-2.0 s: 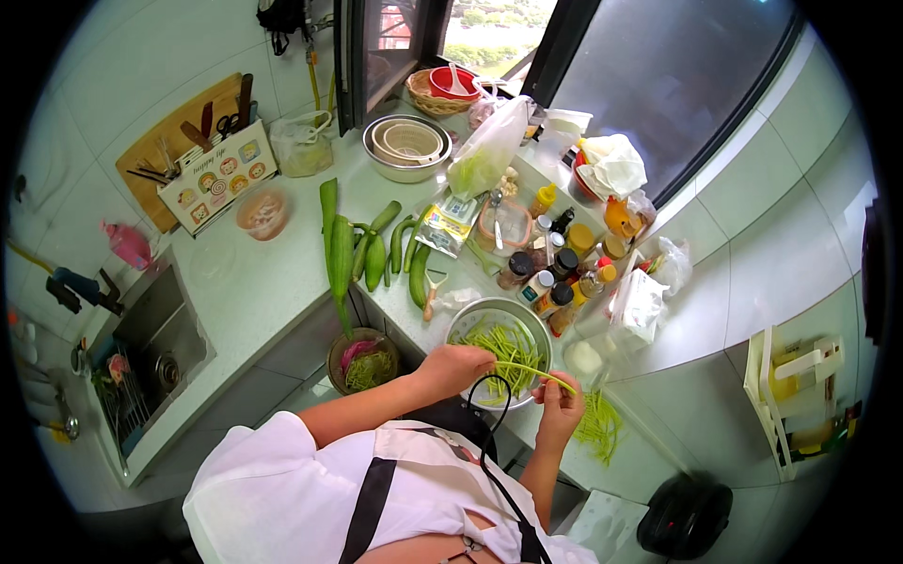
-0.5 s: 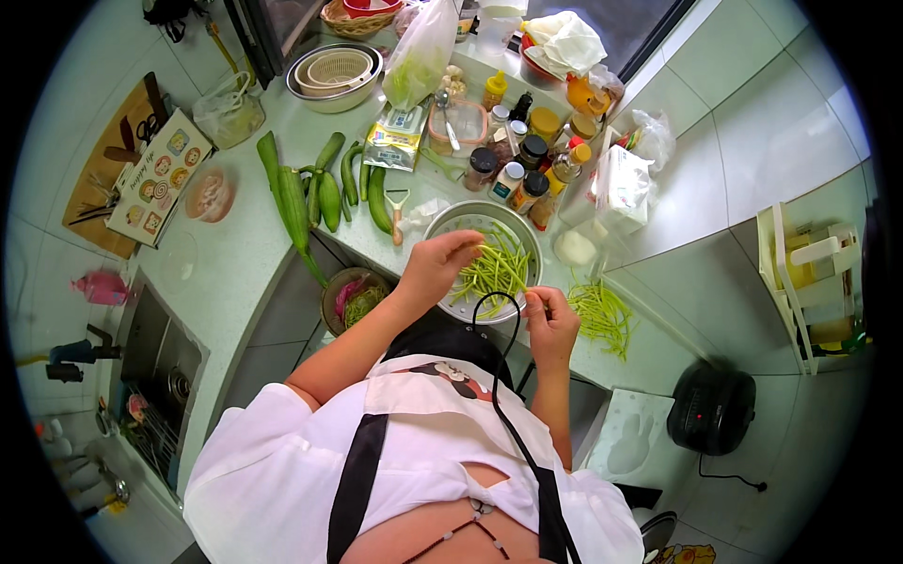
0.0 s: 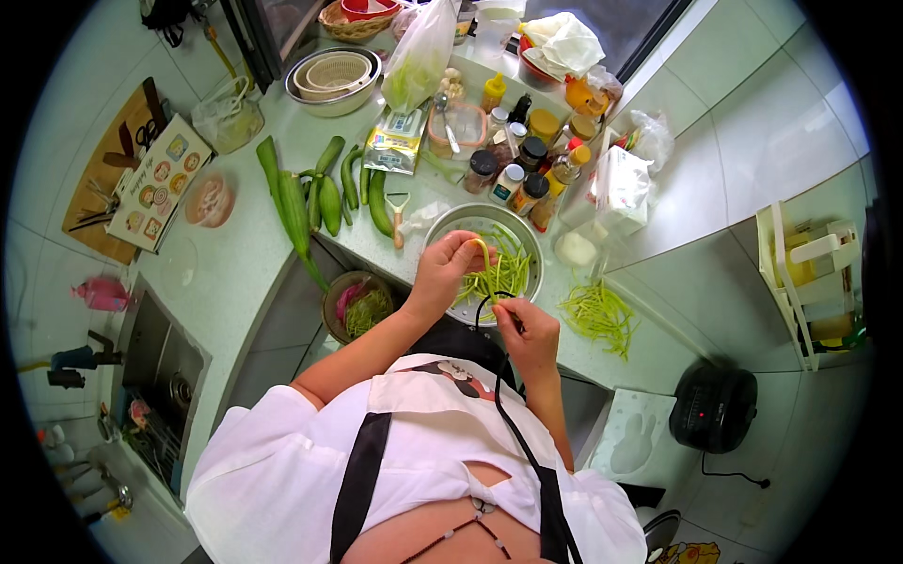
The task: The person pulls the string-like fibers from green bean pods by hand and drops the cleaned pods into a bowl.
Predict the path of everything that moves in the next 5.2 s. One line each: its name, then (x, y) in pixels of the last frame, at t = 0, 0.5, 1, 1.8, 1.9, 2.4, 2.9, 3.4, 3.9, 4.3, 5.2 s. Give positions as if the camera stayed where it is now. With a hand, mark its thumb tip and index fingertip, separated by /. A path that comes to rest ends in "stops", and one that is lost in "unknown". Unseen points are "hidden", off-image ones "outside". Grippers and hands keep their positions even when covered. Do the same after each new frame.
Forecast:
green bean pod: (488, 268) (491, 278) (486, 286) (514, 283) hidden hidden hidden hidden hidden hidden hidden
green bean pod: hidden hidden hidden hidden hidden hidden hidden (611, 326) (642, 330) (572, 289) (493, 291)
left hand: (470, 241)/(481, 239) (487, 259)/(488, 248) (476, 261)/(472, 265) (363, 296)/(355, 295) (354, 296)/(346, 294) (404, 282)/(398, 277) (501, 318)/(496, 313) unknown
right hand: (498, 309)/(502, 307) (504, 307)/(509, 303) (503, 307)/(507, 304) (520, 280)/(532, 270) (526, 293)/(534, 284) (549, 329)/(552, 325) (590, 350)/(595, 345) (610, 338)/(615, 334) (642, 343)/(644, 337) (599, 328)/(602, 317) (512, 318)/(513, 306)

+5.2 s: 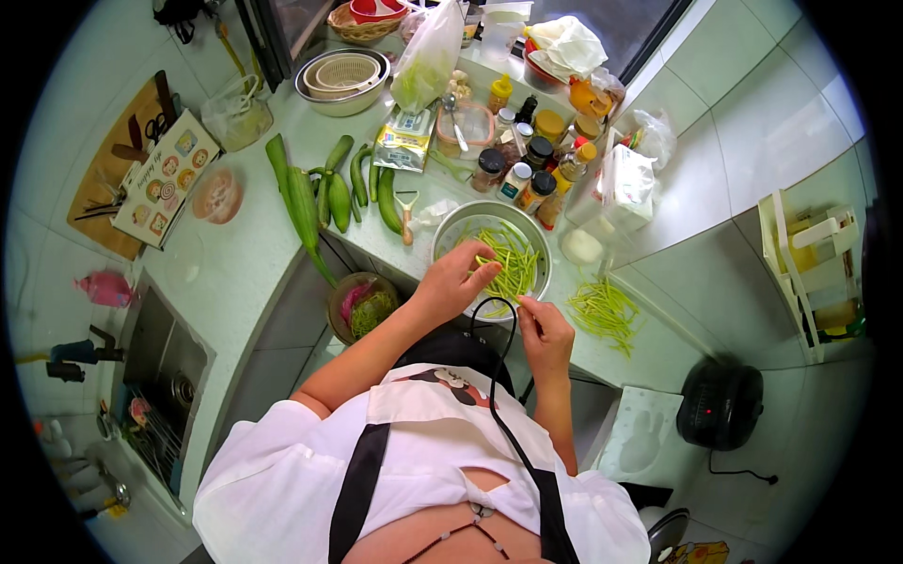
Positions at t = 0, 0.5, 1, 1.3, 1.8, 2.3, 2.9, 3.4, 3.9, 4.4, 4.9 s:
green bean pod: (504, 283) (498, 280) (509, 268) (512, 262) (529, 261) (529, 285) (538, 286) (523, 295) (517, 293) (568, 262) (558, 265)
left hand: (497, 266)/(490, 254) (484, 260)/(474, 264) (477, 253)/(485, 234) (477, 251)/(489, 239) (509, 252)/(509, 234) (522, 266)/(516, 261) (521, 273)/(512, 269) (505, 286)/(499, 282) (484, 297)/(486, 293) (385, 308)/(372, 303) (376, 289)/(367, 288)
right hand: (523, 310)/(524, 299) (509, 305)/(512, 294) (527, 295)/(529, 293) (531, 290)/(528, 293) (531, 289)/(533, 284) (537, 293)/(540, 286) (550, 291)/(552, 288) (535, 289)/(537, 287) (531, 275)/(530, 274) (566, 263)/(565, 257) (558, 268)/(559, 266)

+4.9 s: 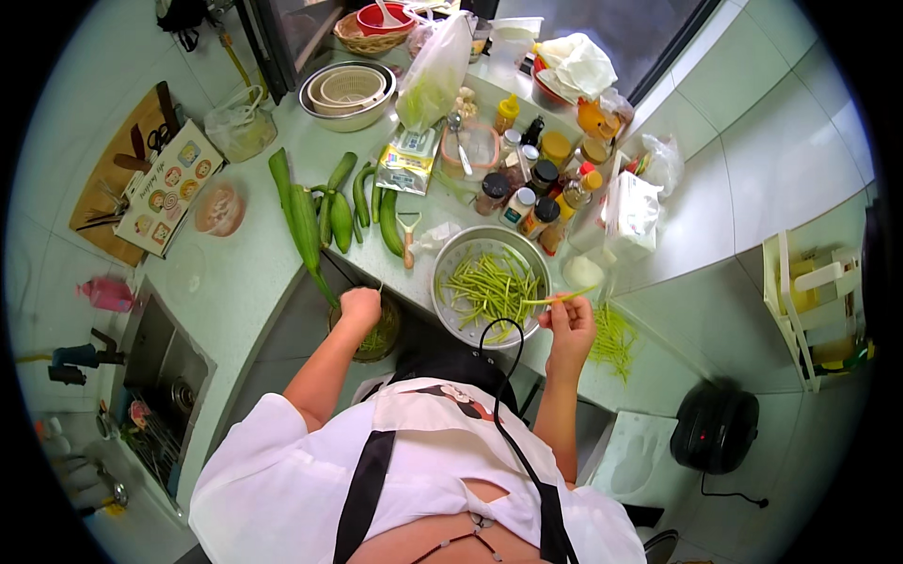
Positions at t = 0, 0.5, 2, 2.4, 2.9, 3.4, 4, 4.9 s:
green bean pod: (557, 298) (561, 295) (546, 313) (516, 312) (527, 318) (521, 316) (541, 299) (525, 293)
left hand: (376, 307)/(368, 306) (371, 311)/(365, 307) (508, 306)/(509, 309) (503, 287)/(510, 283) (501, 296)/(514, 278) (510, 288)/(513, 299) (492, 325)/(490, 320) (364, 321)/(359, 326)
right hand: (557, 301)/(558, 298) (558, 300)/(560, 298) (562, 321)/(562, 321) (523, 334)/(526, 336) (545, 331)/(545, 329) (526, 341)/(531, 335) (549, 318)/(553, 313) (520, 302)/(530, 290)

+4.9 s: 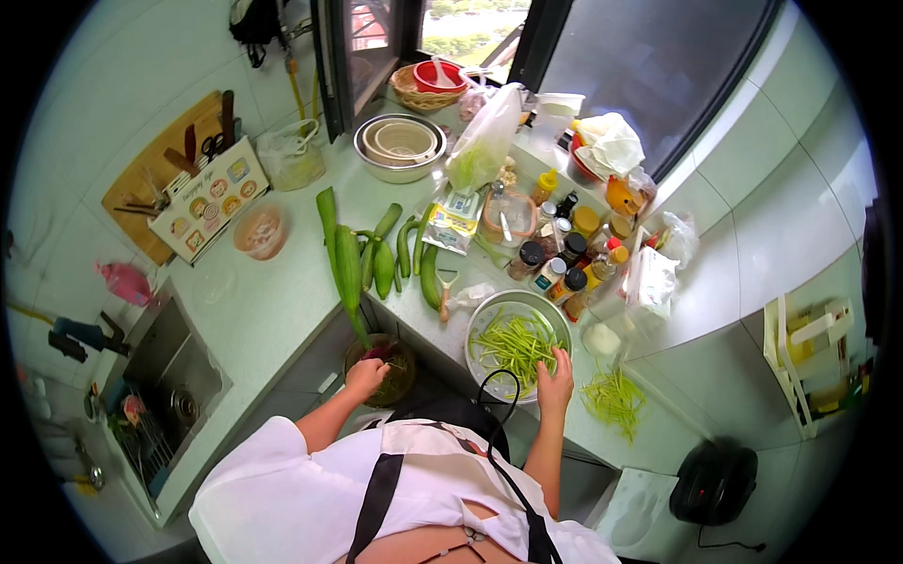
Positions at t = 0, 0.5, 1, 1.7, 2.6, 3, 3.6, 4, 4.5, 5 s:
green bean pod: hidden hidden hidden (603, 412) (617, 390) (581, 370) (563, 370) (559, 374) (562, 365) (565, 364)
left hand: (389, 367)/(382, 371) (385, 355)/(384, 362) (502, 359)/(502, 366) (532, 388)/(531, 392) (533, 367)/(533, 361) (559, 362)/(566, 355) (559, 364)/(555, 340) (558, 364)/(542, 364) (551, 348)/(548, 362) (554, 355)/(559, 346)
right hand: (543, 362)/(553, 351) (562, 395)/(569, 386) (606, 425)/(613, 418) (596, 418)/(610, 406) (622, 402)/(625, 401) (589, 382)/(595, 375) (571, 376)/(576, 372) (565, 377)/(570, 373) (571, 371)/(577, 363) (573, 374)/(576, 371)

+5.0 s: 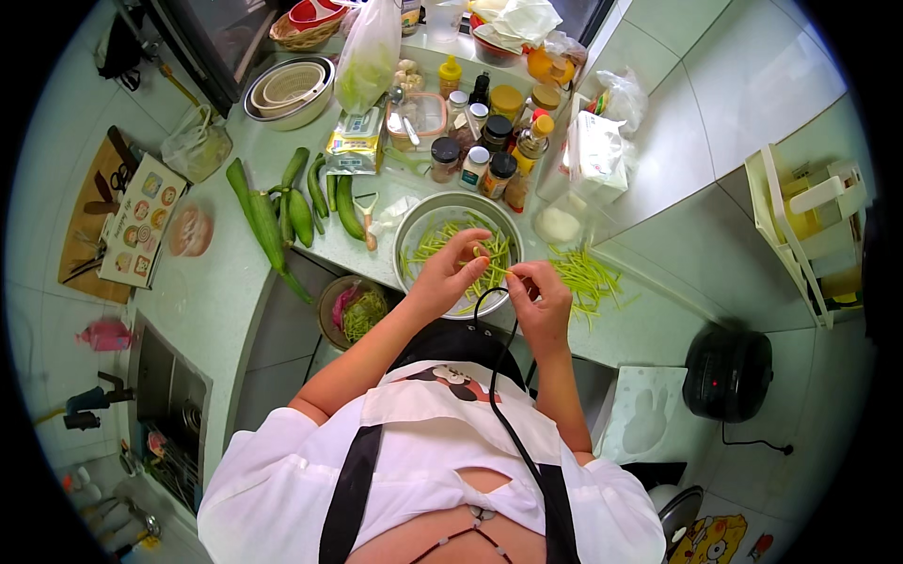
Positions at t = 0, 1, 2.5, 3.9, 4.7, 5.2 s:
green bean pod: hidden hidden hidden (573, 290) (505, 263) (478, 263)
left hand: (482, 259)/(488, 248) (488, 265)/(487, 253) (425, 289)/(423, 284) (375, 279)/(375, 273) (463, 272)/(469, 263) (457, 245)/(458, 227)
right hand: (510, 277)/(513, 273) (503, 285)/(506, 281) (509, 260)/(511, 262) (560, 309)/(562, 300) (529, 274)/(534, 268) (485, 288)/(488, 277)

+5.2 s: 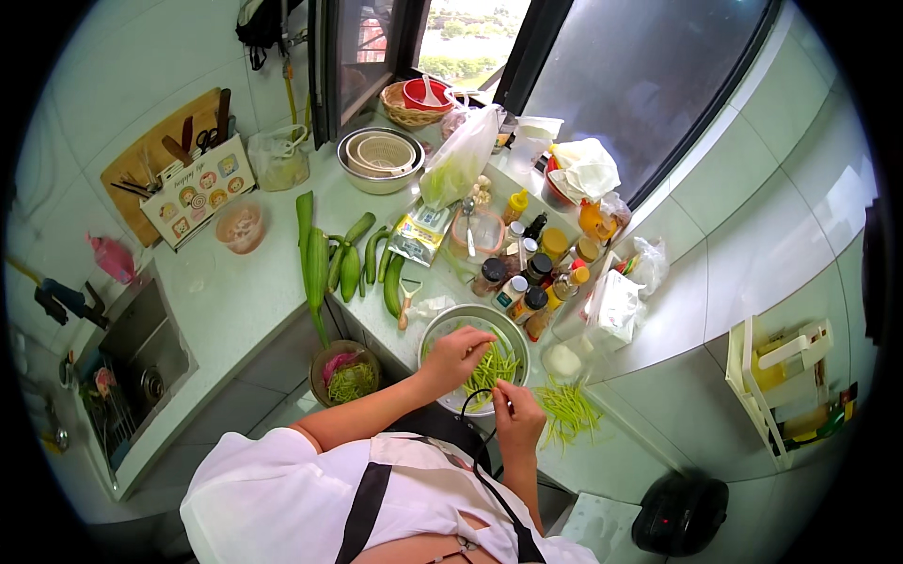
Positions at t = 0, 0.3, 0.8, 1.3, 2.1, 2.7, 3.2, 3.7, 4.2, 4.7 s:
green bean pod: (498, 369) (500, 372) (503, 373) (500, 374) (508, 367) (551, 377) (519, 362) (509, 370) (516, 379) (505, 379)
left hand: (487, 349)/(492, 336) (495, 358)/(496, 344) (495, 366)/(500, 353) (477, 370)/(495, 355) (487, 355)/(493, 347) (478, 376)/(479, 372) (354, 369)/(351, 364) (442, 351)/(446, 340) (469, 366)/(468, 362) (477, 350)/(484, 353)
right hand: (497, 391)/(502, 382) (497, 391)/(501, 383) (507, 390)/(511, 387) (511, 389)/(517, 387) (519, 385)/(524, 382) (556, 374)/(556, 376) (526, 360)/(531, 355) (520, 369)/(522, 366) (528, 385)/(527, 381) (509, 394)/(511, 386)

